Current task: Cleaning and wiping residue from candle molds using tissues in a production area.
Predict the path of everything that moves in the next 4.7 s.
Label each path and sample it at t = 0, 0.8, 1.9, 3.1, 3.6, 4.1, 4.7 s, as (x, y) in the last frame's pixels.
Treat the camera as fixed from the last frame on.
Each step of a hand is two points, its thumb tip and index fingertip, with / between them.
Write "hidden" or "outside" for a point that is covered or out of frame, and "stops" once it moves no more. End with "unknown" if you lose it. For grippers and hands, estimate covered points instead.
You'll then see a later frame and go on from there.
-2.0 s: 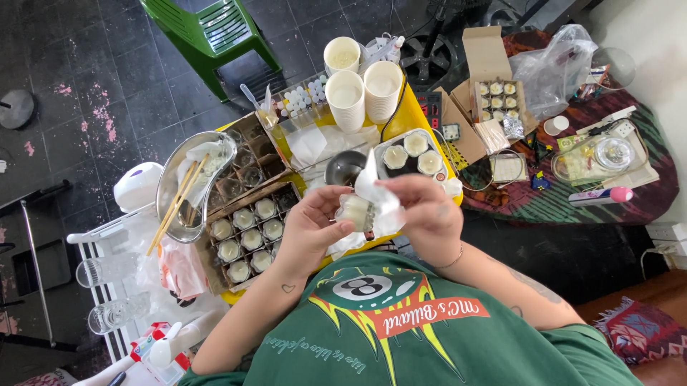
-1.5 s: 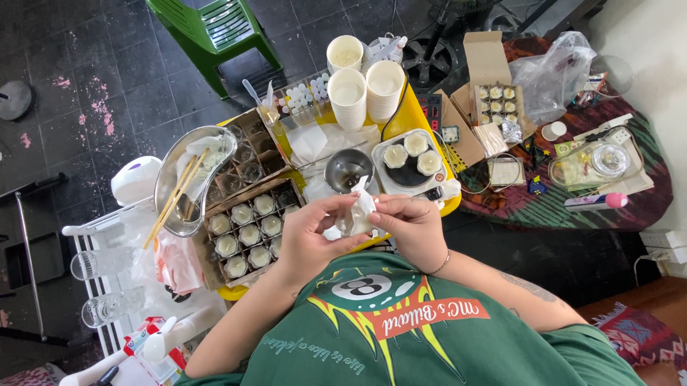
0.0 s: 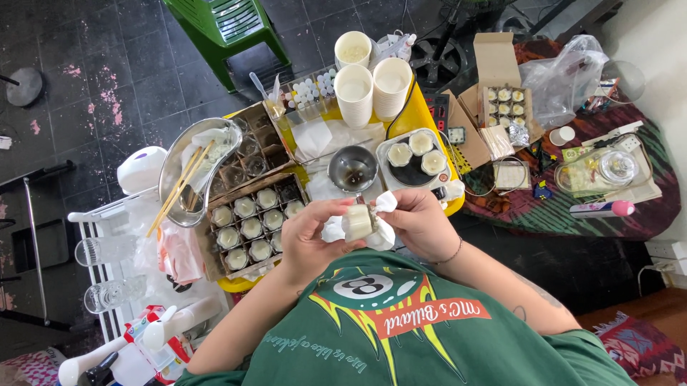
white tissue: (380, 223) (363, 235) (369, 225) (488, 224) (489, 225) (487, 229) (454, 231)
small glass candle mold with white wax: (359, 222) (343, 214) (354, 206) (422, 181) (428, 177) (426, 176) (421, 173)
left hand: (362, 244)/(347, 211) (342, 238)/(334, 199) (356, 229)/(347, 191) (426, 196)/(435, 161) (429, 194)/(441, 157) (430, 194)/(438, 152) (434, 217)/(428, 195)
right hand: (383, 214)/(375, 204) (372, 212)/(376, 203) (381, 206)/(388, 203) (509, 216)/(513, 215) (509, 215)/(513, 214) (509, 212)/(507, 206) (471, 220)/(470, 208)

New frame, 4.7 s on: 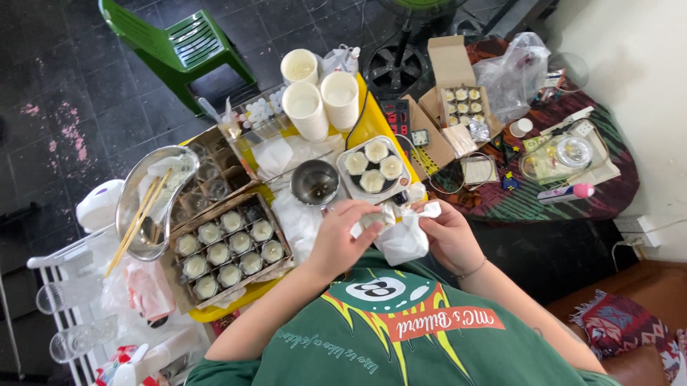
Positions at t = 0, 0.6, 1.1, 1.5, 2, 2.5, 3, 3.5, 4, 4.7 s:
white tissue: (404, 235) (327, 231) (315, 229) (318, 230) (349, 219) (331, 230) (353, 225) (370, 245) (368, 252) (369, 254)
steel ladle with wooden handle: (315, 182) (315, 182) (315, 182) (315, 182) (315, 182) (315, 182) (320, 169) (318, 199) (326, 206) (332, 210)
left hand: (380, 224)/(372, 203) (311, 235)/(306, 231) (298, 237)/(297, 230) (315, 242)/(292, 208) (311, 229)/(292, 206) (286, 240)/(276, 224) (326, 239)/(322, 214) (299, 225)/(298, 205) (303, 245)/(314, 236) (304, 250)/(316, 236)
right hand: (422, 221)/(420, 210) (355, 205)/(338, 207) (326, 216)/(320, 214) (332, 209)/(322, 219) (348, 210)/(346, 204) (329, 227)/(327, 221) (357, 223)/(348, 209) (369, 245)/(359, 236) (368, 252)/(361, 242) (368, 257)/(363, 250)

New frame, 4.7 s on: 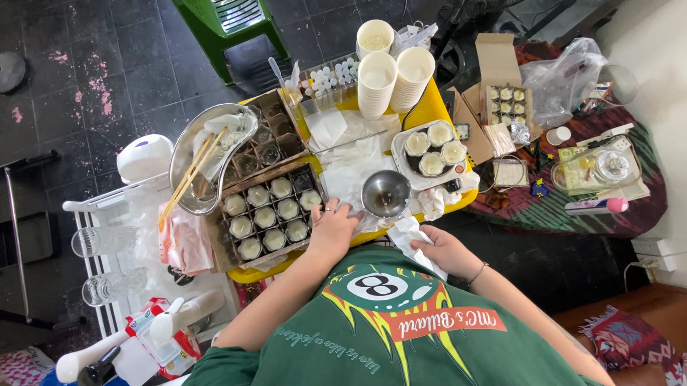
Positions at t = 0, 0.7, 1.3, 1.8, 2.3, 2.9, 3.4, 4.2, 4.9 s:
white tissue: (413, 242) (418, 201) (413, 214) (412, 223) (414, 219) (396, 216) (412, 213) (399, 224) (394, 224)
small glass candle mold with white wax: (310, 200) (310, 200) (310, 200) (309, 197) (303, 195) (302, 199) (353, 195) (379, 196) (362, 187)
left hand: (349, 230)/(361, 218) (307, 205)/(304, 195) (317, 207)/(294, 198) (319, 208)/(296, 204) (314, 205)/(287, 197) (285, 199)/(307, 184) (347, 206)/(349, 181) (376, 210)/(372, 188) (348, 183)/(354, 178)
right hand: (413, 244)/(407, 238) (422, 196)/(412, 187) (418, 211)/(410, 211) (416, 219)/(403, 209) (420, 215)/(409, 209) (400, 214)/(391, 213) (412, 212)/(405, 205) (404, 232)/(390, 183) (400, 233)/(392, 181)

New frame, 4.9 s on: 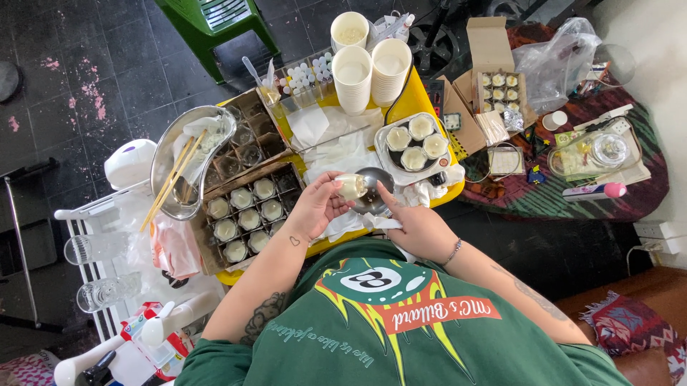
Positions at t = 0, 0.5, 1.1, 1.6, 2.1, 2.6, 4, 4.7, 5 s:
white tissue: (384, 223) (394, 243) (423, 248) (436, 239) (385, 192) (350, 217) (342, 183) (372, 181) (360, 194)
small glass candle mold with white wax: (351, 187) (357, 189) (350, 187) (348, 184) (358, 203) (347, 197) (354, 207) (341, 195) (354, 203)
left hand: (338, 183)/(344, 178) (345, 185)/(349, 179) (340, 184)/(343, 182) (337, 179)/(339, 179) (347, 212)/(351, 189) (334, 208)/(333, 187) (359, 227)/(352, 204) (338, 208)/(330, 189) (344, 213)/(341, 189)
right hand: (391, 232)/(381, 179) (389, 229)/(380, 182) (421, 223)/(386, 196) (437, 229)/(412, 193) (387, 181)/(379, 174) (369, 203)/(357, 187) (372, 195)/(359, 190) (384, 189)/(382, 177) (386, 194)/(366, 191)

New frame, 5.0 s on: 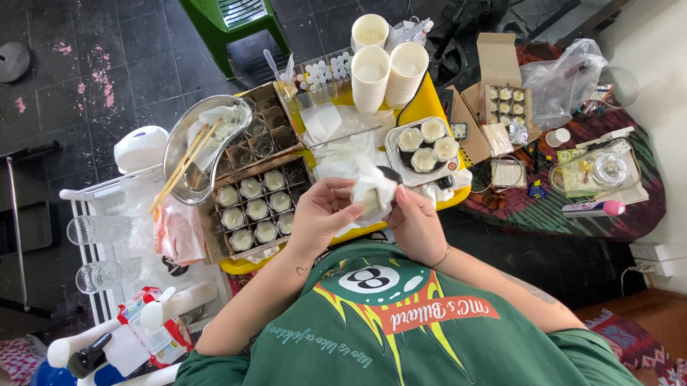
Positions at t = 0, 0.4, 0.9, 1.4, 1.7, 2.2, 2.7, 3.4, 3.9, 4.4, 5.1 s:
white tissue: (374, 191) (361, 222) (365, 191) (380, 187) (384, 210) (381, 204) (376, 203) (391, 207) (389, 197) (375, 209) (429, 210)
small glass candle mold with white wax: (367, 199) (369, 203) (371, 207) (373, 212) (375, 214) (379, 218) (382, 222) (379, 214) (386, 218) hidden hidden
left hand: (357, 208)/(355, 185) (363, 211)/(367, 197) (372, 229)/(376, 208) (376, 228)/(373, 207) (376, 227)/(382, 209) (365, 209)/(369, 196) (367, 228)/(372, 209) (377, 230)/(373, 202) (389, 237)/(388, 219) (360, 209)/(357, 191) (333, 175)/(327, 164)
right hand: (400, 192)/(380, 188) (373, 223)/(369, 215) (383, 192)/(370, 192) (394, 199)/(377, 195) (391, 202)/(381, 205) (394, 207)/(381, 189) (388, 204)/(378, 201) (394, 212)/(380, 202) (398, 203)/(382, 198) (386, 217)/(377, 209) (451, 200)/(419, 197)

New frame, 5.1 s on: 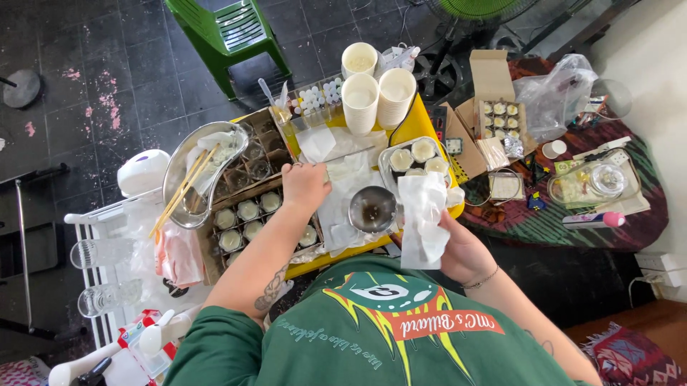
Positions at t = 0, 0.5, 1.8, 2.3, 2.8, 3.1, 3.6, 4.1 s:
white tissue: (423, 220) (427, 221) (414, 223) (413, 223) (417, 219) (403, 220) (396, 249) (379, 238)
small glass candle mold with white wax: (307, 235) (307, 235) (307, 235) (302, 228) (297, 221) (299, 226) (322, 207) (367, 203)
left hand: (328, 187)/(322, 176) (306, 177)/(295, 163) (314, 235)/(293, 224) (318, 234)/(298, 222) (307, 230)/(282, 220) (291, 230)/(296, 214) (318, 215)/(318, 192) (362, 218)/(358, 195)
right hand: (444, 210)/(412, 207) (421, 218)/(409, 207) (410, 228)/(403, 220) (410, 228)/(403, 221) (414, 222)/(407, 216) (398, 222)/(390, 214) (405, 245)/(396, 236) (394, 245)/(378, 191)

